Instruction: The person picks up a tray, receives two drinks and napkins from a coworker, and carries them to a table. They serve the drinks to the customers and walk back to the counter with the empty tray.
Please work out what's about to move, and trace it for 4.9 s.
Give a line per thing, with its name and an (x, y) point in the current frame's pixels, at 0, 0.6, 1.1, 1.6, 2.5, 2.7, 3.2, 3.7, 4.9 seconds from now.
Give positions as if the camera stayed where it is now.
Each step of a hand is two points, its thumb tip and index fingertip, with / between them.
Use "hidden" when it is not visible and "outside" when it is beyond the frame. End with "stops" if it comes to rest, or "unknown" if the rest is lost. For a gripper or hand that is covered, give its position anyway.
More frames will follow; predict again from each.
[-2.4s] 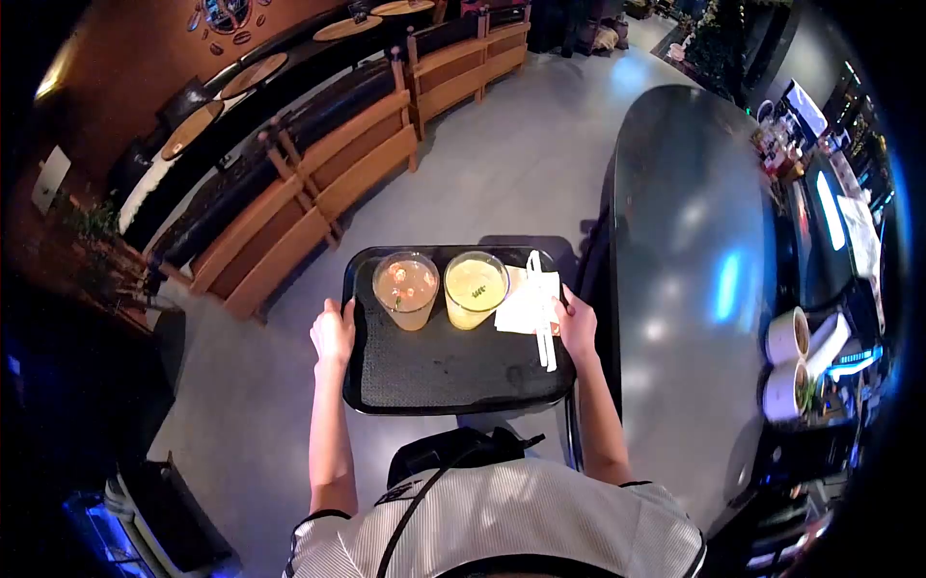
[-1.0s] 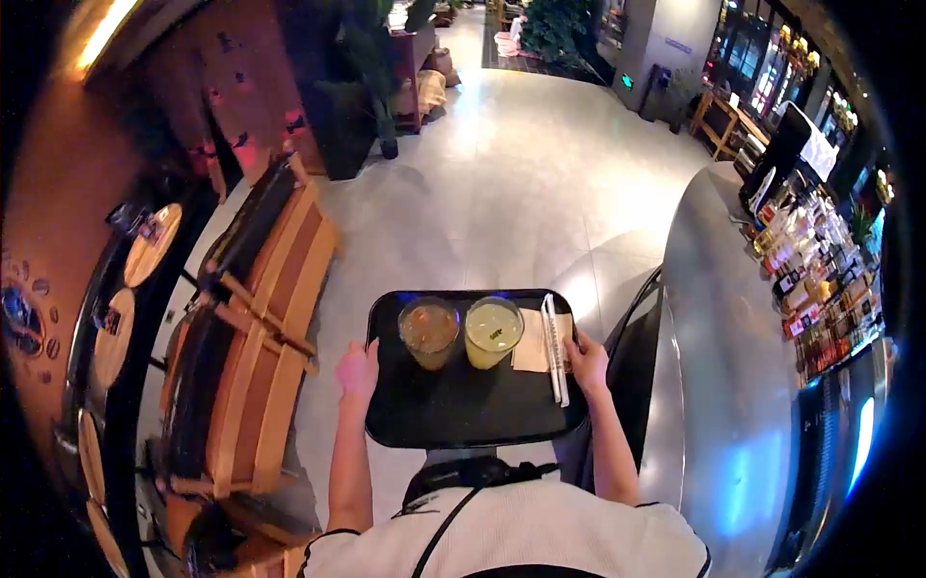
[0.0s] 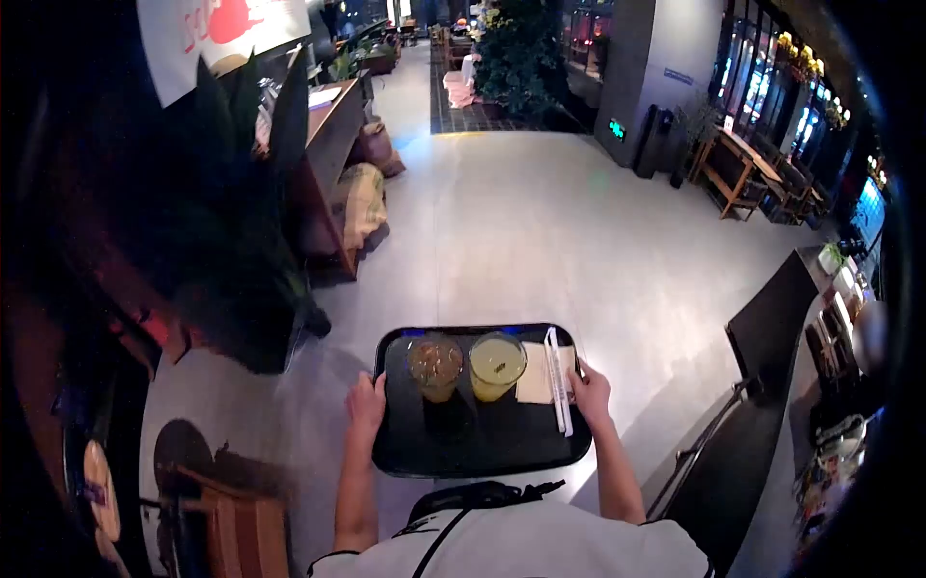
black serving tray: (480, 400) (476, 184) (466, 116) (453, 91) (432, 67) (426, 64) (413, 63) (401, 61) (378, 54)
glass of brownish fruit drink: (435, 366) (446, 168) (449, 109) (439, 86) (422, 66) (418, 62) (406, 62) (394, 61) (372, 53)
glass of yellow drink: (496, 364) (482, 168) (474, 107) (458, 84) (435, 63) (430, 60) (417, 60) (403, 59) (379, 51)
paper napkins: (543, 374) (512, 169) (493, 108) (472, 83) (445, 61) (438, 58) (424, 58) (410, 57) (384, 50)
paper-wrapped straws: (558, 381) (521, 173) (498, 109) (476, 83) (448, 61) (441, 57) (426, 58) (412, 56) (386, 49)
left hand: (382, 369)/(371, 378) (417, 173)/(408, 181) (426, 109)/(421, 115) (423, 88)/(418, 92) (411, 67)/(408, 69) (407, 64)/(404, 66) (397, 63)/(394, 65) (386, 62)/(385, 64) (366, 54)/(365, 56)
right hand: (570, 370)/(577, 356) (531, 174)/(536, 171) (506, 112)/(510, 111) (482, 85)/(484, 85) (452, 63)/(454, 63) (446, 59)/(447, 58) (430, 60)/(432, 60) (416, 58)/(417, 58) (388, 50)/(389, 50)

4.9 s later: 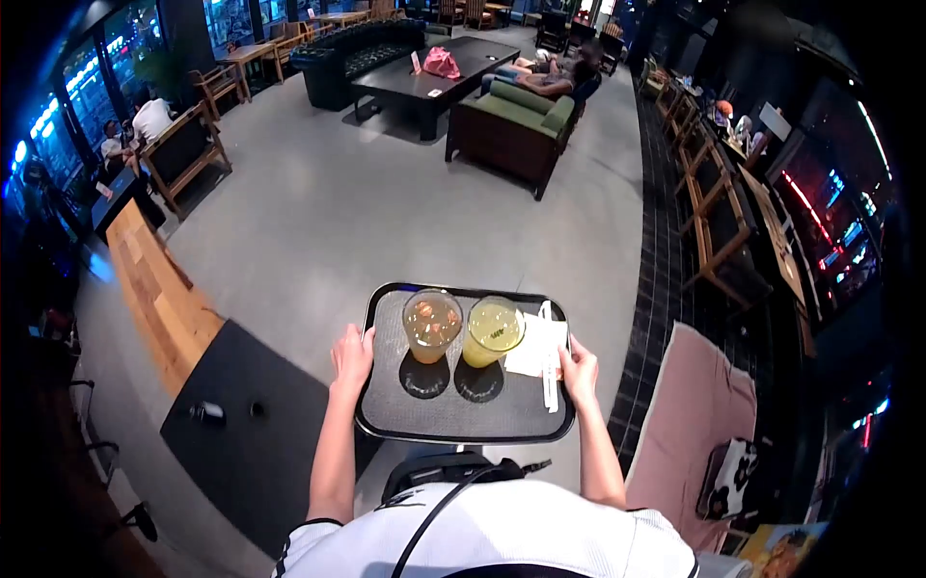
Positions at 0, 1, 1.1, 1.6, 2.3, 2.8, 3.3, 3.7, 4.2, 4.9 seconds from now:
black serving tray: (466, 364) (420, 107) (419, 100) (423, 69) (440, 63) (438, 84) (436, 92) stops
glass of brownish fruit drink: (431, 324) (402, 100) (401, 93) (409, 64) (427, 59) (426, 81) (425, 88) (422, 89) stops
glass of yellow drink: (492, 329) (433, 99) (431, 93) (431, 66) (443, 63) (441, 85) (439, 92) (436, 93) stops
paper napkins: (535, 345) (454, 101) (451, 95) (448, 68) (460, 65) (456, 85) (453, 93) (451, 94) (449, 93) (444, 91)
paper-wrapped straws: (548, 355) (461, 103) (458, 97) (452, 69) (463, 66) (458, 87) (456, 94) (454, 95) (451, 94) (447, 92)
left hand: (372, 320)/(359, 328) (375, 99)/(368, 105) (376, 91)/(370, 97) (392, 62)/(386, 66) (416, 58)/(412, 60) (417, 77)/(413, 79) (416, 87)/(411, 89) (415, 89)/(409, 91) stops
right hand: (562, 348)/(570, 333) (470, 106)/(475, 106) (467, 102)/(472, 102) (460, 72)/(465, 72) (468, 67)/(473, 68) (463, 89)/(467, 92) (460, 94)/(463, 97) (457, 96)/(461, 98) (454, 93)/(459, 96) (450, 92)/(453, 94)

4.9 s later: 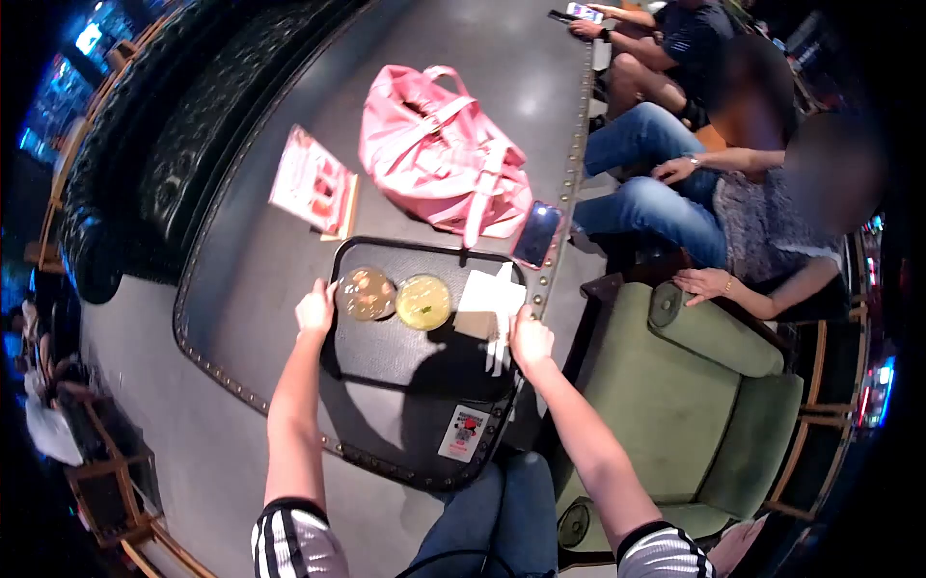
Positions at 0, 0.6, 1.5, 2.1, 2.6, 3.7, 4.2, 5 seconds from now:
black serving tray: (424, 321) (442, 316) stops
glass of brownish fruit drink: (366, 295) (364, 293) (429, 211) (545, 62) (535, 67) (542, 56) (544, 56) (518, 73)
glass of yellow drink: (422, 302) (426, 304) (610, 183) (617, 91) (599, 94) (582, 98) (572, 109) (568, 63)
left hand: (333, 284)/(321, 290) (402, 310)/(361, 284) (491, 235)/(411, 182) (573, 73)/(534, 45) (553, 76)/(524, 56) (559, 65)/(530, 47) (562, 68)/(539, 51) (538, 81)/(508, 64)
right hand: (511, 317)/(525, 317) (423, 335)/(454, 280) (592, 204)/(618, 171) (604, 99)/(622, 82) (580, 102)/(604, 92) (567, 109)/(589, 97) (560, 127)/(571, 113) (590, 67)/(577, 58)

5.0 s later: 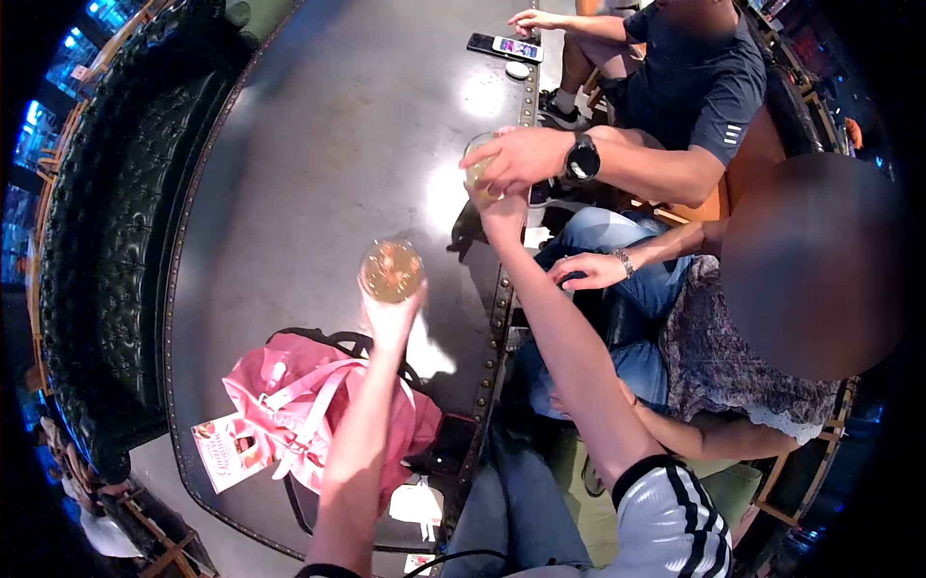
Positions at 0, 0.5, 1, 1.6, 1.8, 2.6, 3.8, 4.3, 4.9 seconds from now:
black serving tray: (379, 520) (379, 520) (379, 520) (379, 520) (379, 520) (379, 520) (379, 520) (379, 520) (364, 503)
glass of brownish fruit drink: (392, 272) (431, 274) (459, 215) (463, 235) stops
glass of yellow drink: (488, 166) (476, 60) stops
paper napkins: (414, 503) (414, 503) (414, 503) (414, 503) (414, 503) outside (441, 295) stops
paper-wrapped straws: (425, 510) (425, 510) (425, 510) (425, 510) (421, 512) (433, 521) (454, 167) (420, 216) (420, 216)
left hand: (422, 281)/(375, 258) (452, 281)/(413, 268) (480, 227)/(441, 207) (413, 512)/(407, 510) (380, 544)/(369, 540) outside (452, 310)/(445, 322) (401, 561)/(396, 555) (307, 511)/(285, 496)
right hand: (520, 176)/(500, 161) (502, 165)/(537, 151) (540, 362)/(545, 351) (489, 503)/(485, 498) (427, 527)/(414, 519) (464, 511)/(459, 506) (489, 184)/(487, 170) (510, 486)/(509, 480) (426, 513)/(439, 505)

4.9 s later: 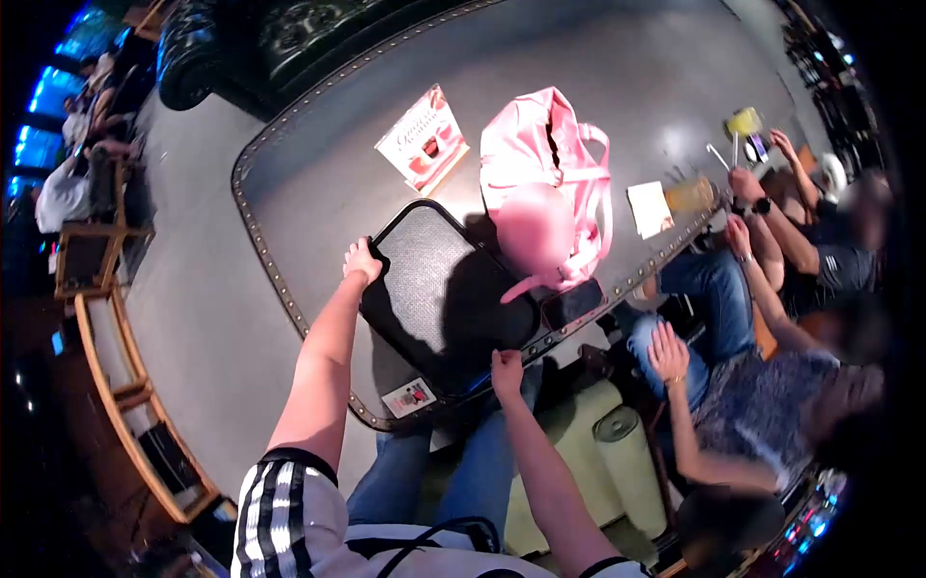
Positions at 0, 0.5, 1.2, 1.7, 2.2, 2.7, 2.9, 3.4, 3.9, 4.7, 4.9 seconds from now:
black serving tray: (446, 299) (433, 328) outside outside outside outside outside outside outside outside outside
left hand: (376, 265)/(366, 236) (356, 287)/(345, 282) (267, 528)/(272, 519) outside outside outside outside outside outside outside outside
right hand: (493, 350)/(505, 352) (505, 365)/(520, 368) outside outside outside outside outside outside outside outside outside

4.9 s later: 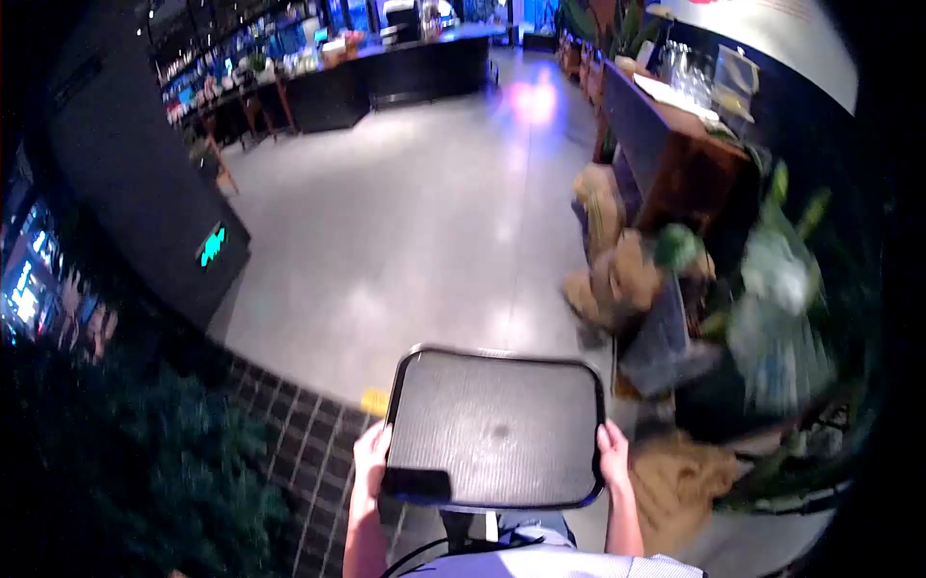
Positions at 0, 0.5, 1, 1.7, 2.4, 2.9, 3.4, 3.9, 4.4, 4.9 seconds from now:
black serving tray: (495, 429) (445, 147) (507, 78) (505, 44) (512, 37) (535, 35) (530, 28) (538, 22) (518, 16) (505, 17)
left hand: (391, 430)/(393, 421) (374, 161)/(373, 166) (469, 73)/(469, 75) (478, 41)/(479, 44) (493, 32)/(492, 35) (521, 28)/(520, 30) (518, 19)/(516, 20) (527, 19)/(527, 20) (508, 17)/(509, 18) (497, 16)/(497, 17)
right hand: (601, 428)/(604, 417) (510, 134)/(510, 138) (556, 83)/(559, 86) (535, 44)/(537, 46) (537, 40)/(538, 41) (555, 38)/(557, 39) (554, 36)/(553, 34) (553, 24)/(554, 25) (528, 15)/(527, 15) (515, 17)/(515, 18)

